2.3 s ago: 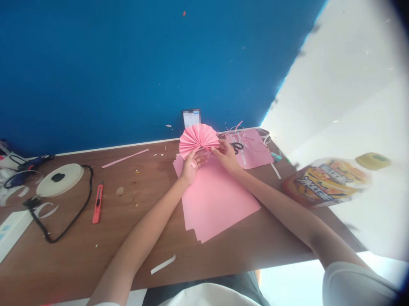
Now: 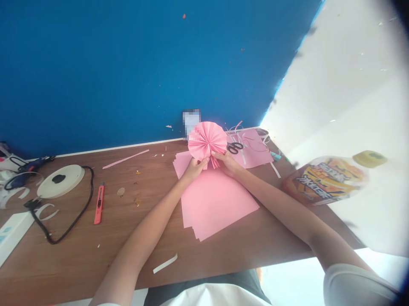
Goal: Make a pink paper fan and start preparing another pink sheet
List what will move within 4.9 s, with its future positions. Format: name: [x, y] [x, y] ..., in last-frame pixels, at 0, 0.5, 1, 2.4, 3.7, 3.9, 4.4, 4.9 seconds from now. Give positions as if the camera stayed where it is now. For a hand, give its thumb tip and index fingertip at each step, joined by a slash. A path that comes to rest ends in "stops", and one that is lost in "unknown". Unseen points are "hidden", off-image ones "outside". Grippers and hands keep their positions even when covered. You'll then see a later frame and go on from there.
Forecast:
pleated pink paper fan: [207, 141] [204, 145] [203, 145] [206, 141] [210, 147] [208, 148] [207, 149] [204, 149]
left hand: [209, 157]/[210, 160] [202, 153]/[202, 161] [203, 154]/[200, 153] [212, 161]/[211, 160] [217, 166]/[217, 163] [216, 166]/[214, 166] [218, 169]/[216, 168] [216, 166]/[218, 163]
right hand: [212, 154]/[210, 150] [210, 158]/[208, 151] [209, 158]/[207, 150] [207, 157]/[205, 151] [216, 151]/[217, 137] [215, 153]/[215, 138] [213, 156]/[213, 139] [212, 154]/[211, 146]

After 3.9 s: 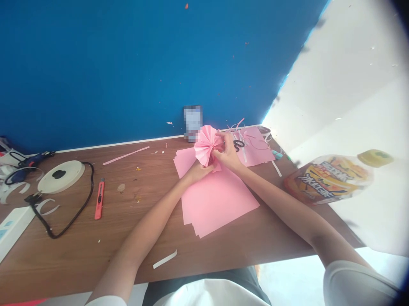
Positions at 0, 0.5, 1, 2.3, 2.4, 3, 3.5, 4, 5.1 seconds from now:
pleated pink paper fan: [208, 145] [208, 146] [205, 147] [205, 145] [205, 143] [207, 142] [217, 161] [218, 169] [213, 172]
left hand: [217, 164]/[215, 163] [218, 167]/[217, 166] [217, 163]/[219, 161] [209, 160]/[215, 161] [207, 156]/[214, 157] [208, 156]/[206, 153] [210, 164]/[210, 159] [209, 159]/[206, 161] [203, 160]/[198, 163]
right hand: [216, 151]/[216, 135] [214, 153]/[214, 136] [213, 151]/[212, 144] [216, 146]/[213, 147] [216, 146]/[213, 147] [217, 144]/[215, 140] [216, 145]/[212, 130] [214, 156]/[219, 158] [216, 158]/[221, 159]

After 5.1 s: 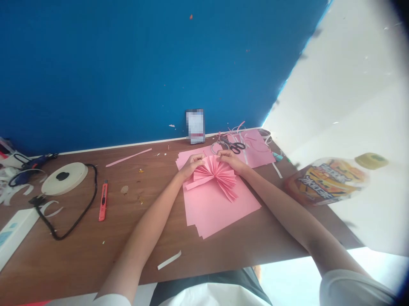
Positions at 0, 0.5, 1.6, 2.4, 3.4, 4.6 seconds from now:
pleated pink paper fan: [215, 174] [215, 178] [218, 165] [215, 183] [210, 174] [213, 187]
left hand: [205, 162]/[200, 165] [210, 162]/[211, 161] [208, 160]/[209, 156] [210, 172]/[214, 165] [201, 164]/[203, 156] [207, 165]/[207, 166]
right hand: [218, 160]/[222, 162] [215, 163]/[216, 164] [224, 151]/[226, 152] [215, 165]/[214, 161] [219, 162]/[219, 159] [212, 168]/[215, 170]

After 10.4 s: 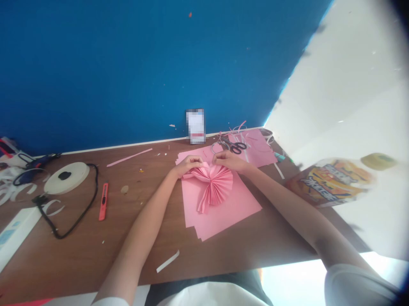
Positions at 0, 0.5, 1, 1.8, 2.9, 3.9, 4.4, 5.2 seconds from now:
pleated pink paper fan: [212, 181] [213, 181] [212, 180] [211, 179] [208, 177] [206, 176] [205, 178] [202, 165]
left hand: [203, 165]/[201, 167] [203, 166]/[201, 167] [201, 167]/[198, 168] [200, 163]/[200, 165] [204, 172]/[205, 165] [199, 164]/[202, 158] unknown
right hand: [214, 163]/[216, 167] [215, 162]/[217, 166] [216, 163]/[217, 166] [215, 162]/[216, 164] [210, 157]/[211, 161] [205, 165]/[206, 159] [205, 167]/[207, 159] [210, 156]/[215, 157]

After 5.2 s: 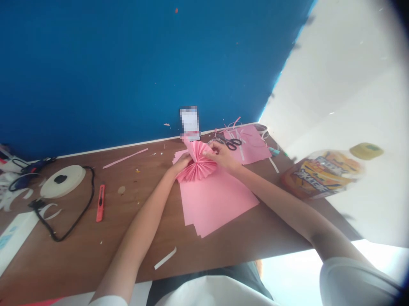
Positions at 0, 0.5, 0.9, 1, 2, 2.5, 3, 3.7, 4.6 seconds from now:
pleated pink paper fan: [197, 163] [203, 163] [201, 159] [201, 158] [199, 168] [204, 178] [204, 176] [206, 174] [204, 179]
left hand: [197, 156]/[200, 156] [202, 161]/[206, 160] [201, 157]/[203, 150] [200, 156]/[202, 147] [196, 153]/[194, 146] [203, 161]/[201, 161] [200, 160]/[198, 159] stops

